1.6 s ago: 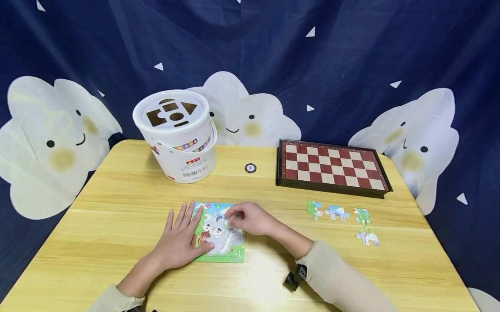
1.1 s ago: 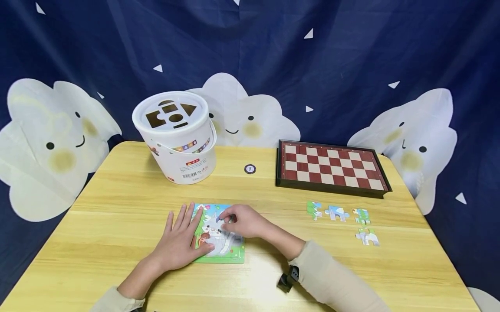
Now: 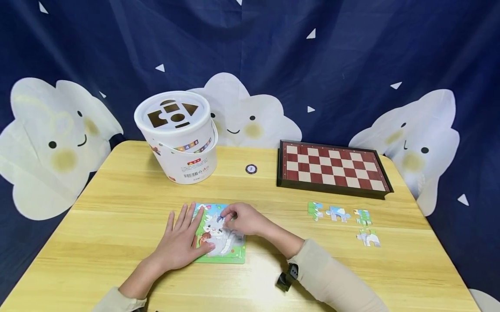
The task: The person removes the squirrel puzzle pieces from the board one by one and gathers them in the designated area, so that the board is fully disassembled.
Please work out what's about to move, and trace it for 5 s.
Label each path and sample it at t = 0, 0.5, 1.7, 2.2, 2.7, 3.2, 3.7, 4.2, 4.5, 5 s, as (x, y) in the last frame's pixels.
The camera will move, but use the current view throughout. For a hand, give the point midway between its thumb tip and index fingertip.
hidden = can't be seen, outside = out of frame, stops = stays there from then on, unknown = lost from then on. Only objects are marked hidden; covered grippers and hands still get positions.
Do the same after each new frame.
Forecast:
gray squirrel face puzzle piece: (219, 231) (219, 232) (220, 230) (219, 230) (218, 228) (218, 227) (220, 226) (246, 221) (274, 223) (312, 229)
right hand: (220, 223) (220, 224) (218, 223) (218, 222) (218, 222) (218, 221) (220, 217) (246, 212) (275, 212) (314, 218)

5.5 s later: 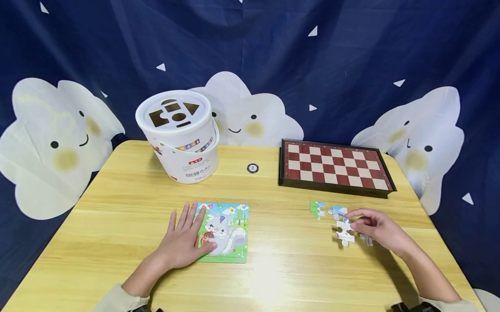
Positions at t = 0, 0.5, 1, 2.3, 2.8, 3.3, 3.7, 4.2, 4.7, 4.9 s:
green tree and squirrel cheek puzzle piece: (206, 229) (206, 229) (206, 229) (206, 229) (206, 229) (206, 229) (204, 228) (204, 224) (209, 219) (219, 216)
right hand: (349, 222) (348, 226) (348, 222) (263, 211) (222, 221) (208, 228) (209, 228) (209, 226) (217, 219) (227, 215)

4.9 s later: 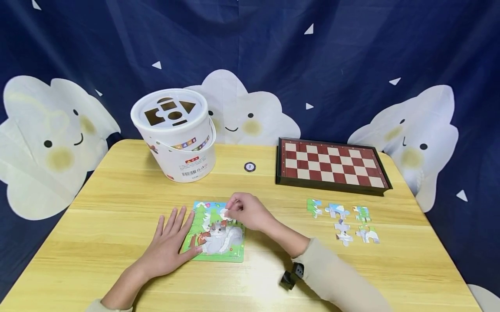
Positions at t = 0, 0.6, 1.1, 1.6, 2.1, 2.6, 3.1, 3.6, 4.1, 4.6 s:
green tree and squirrel cheek puzzle piece: (216, 215) (261, 212) (293, 218) (314, 224) (319, 228) stops
right hand: (224, 214) (268, 210) (300, 217) (319, 223) (325, 227) (324, 227) (315, 222) (289, 220) (253, 230) (235, 235)

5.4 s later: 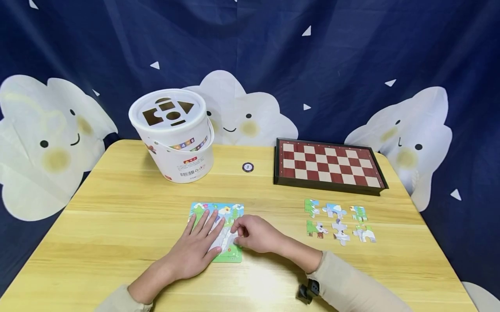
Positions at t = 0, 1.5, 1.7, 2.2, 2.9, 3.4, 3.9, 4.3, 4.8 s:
green corner puzzle piece with tail base: (230, 249) (229, 246) (229, 245) (229, 243) (270, 225) (318, 228) (359, 246) (373, 256) (376, 258)
right hand: (232, 239) (232, 242) (232, 241) (231, 236) (273, 216) (321, 220) (361, 237) (375, 248) (376, 250)

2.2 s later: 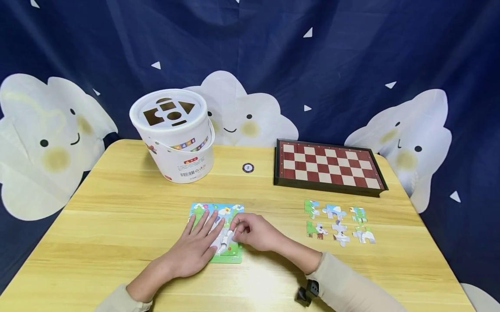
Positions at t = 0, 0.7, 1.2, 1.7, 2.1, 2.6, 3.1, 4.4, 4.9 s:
green corner puzzle piece with tail base: (230, 244) (271, 225) (319, 229) (359, 247) (373, 257) stops
left hand: (219, 233) (219, 233) (219, 232) (220, 232) (220, 233) (220, 232) (220, 232) (201, 226) (199, 230)
right hand: (232, 237) (274, 216) (321, 221) (361, 239) (374, 249) (376, 251) (370, 241) (263, 228) (231, 233)

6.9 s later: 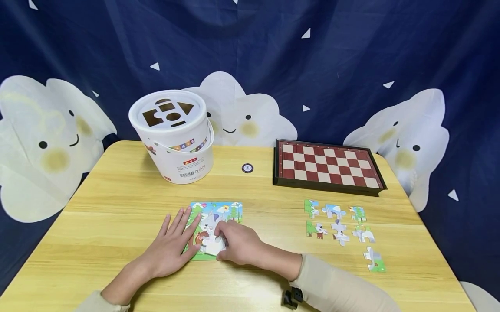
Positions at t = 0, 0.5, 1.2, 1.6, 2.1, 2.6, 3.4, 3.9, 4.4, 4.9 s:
gray squirrel body puzzle piece: (215, 246) (219, 241) (257, 228) (294, 237) (340, 248) (345, 256) stops
left hand: (198, 230) (198, 230) (198, 230) (199, 230) (198, 230) (199, 231) (198, 230) (198, 227) (189, 230) (187, 235)
right hand: (215, 250) (216, 238) (256, 225) (294, 233) (340, 244) (346, 253) (335, 243) (291, 233) (237, 229) (208, 237)

